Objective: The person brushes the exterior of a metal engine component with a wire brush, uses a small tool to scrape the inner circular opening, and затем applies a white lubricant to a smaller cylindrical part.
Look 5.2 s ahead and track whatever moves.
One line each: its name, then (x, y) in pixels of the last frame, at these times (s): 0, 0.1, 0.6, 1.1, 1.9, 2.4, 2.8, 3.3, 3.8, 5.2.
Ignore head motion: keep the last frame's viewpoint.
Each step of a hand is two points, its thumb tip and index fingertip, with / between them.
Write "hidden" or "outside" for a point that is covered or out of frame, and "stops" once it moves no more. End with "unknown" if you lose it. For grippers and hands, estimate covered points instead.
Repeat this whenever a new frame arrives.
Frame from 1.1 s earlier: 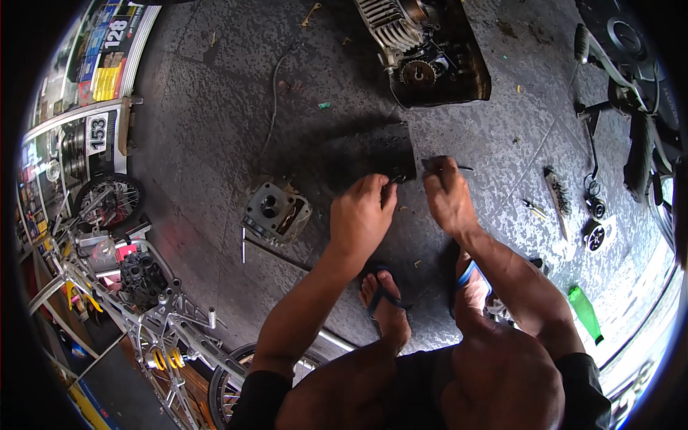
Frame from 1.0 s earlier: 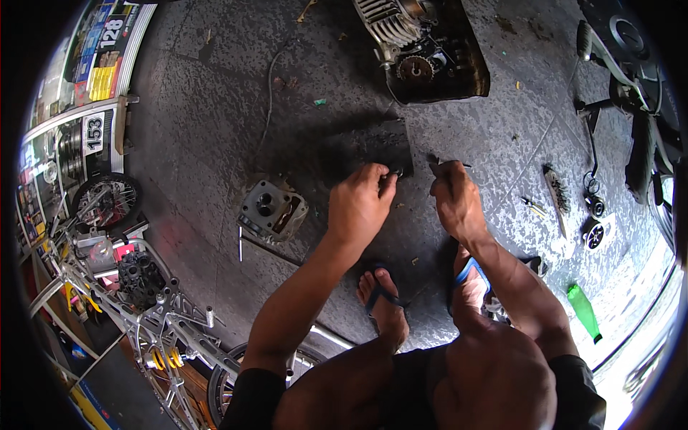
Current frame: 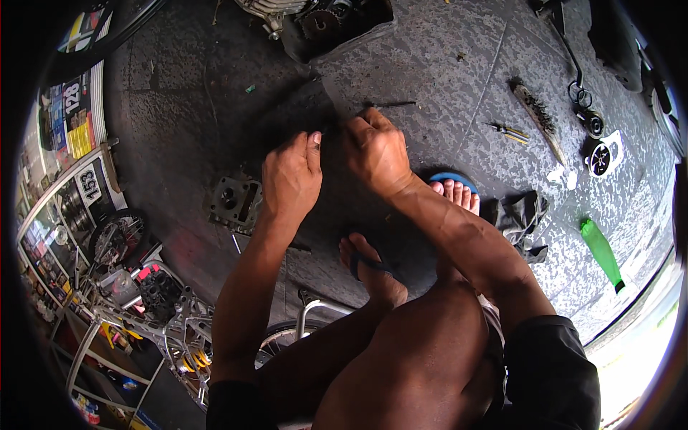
left hand: (317, 132)/(312, 146) (318, 131)/(312, 144) (322, 133)/(315, 140) (324, 130)/(317, 139) (324, 128)/(316, 138) (324, 131)/(315, 141) (318, 130)/(310, 136) (320, 129)/(311, 138) (316, 128)/(307, 136) (314, 130)/(309, 128)
right hand: (347, 143)/(343, 129) (346, 142)/(341, 129) (353, 137)/(348, 124) (348, 130)/(345, 120) (348, 128)/(341, 117) (350, 125)/(345, 114) (346, 123)/(341, 112) (346, 129)/(341, 119) (343, 127)/(339, 117) (347, 121)/(343, 112)

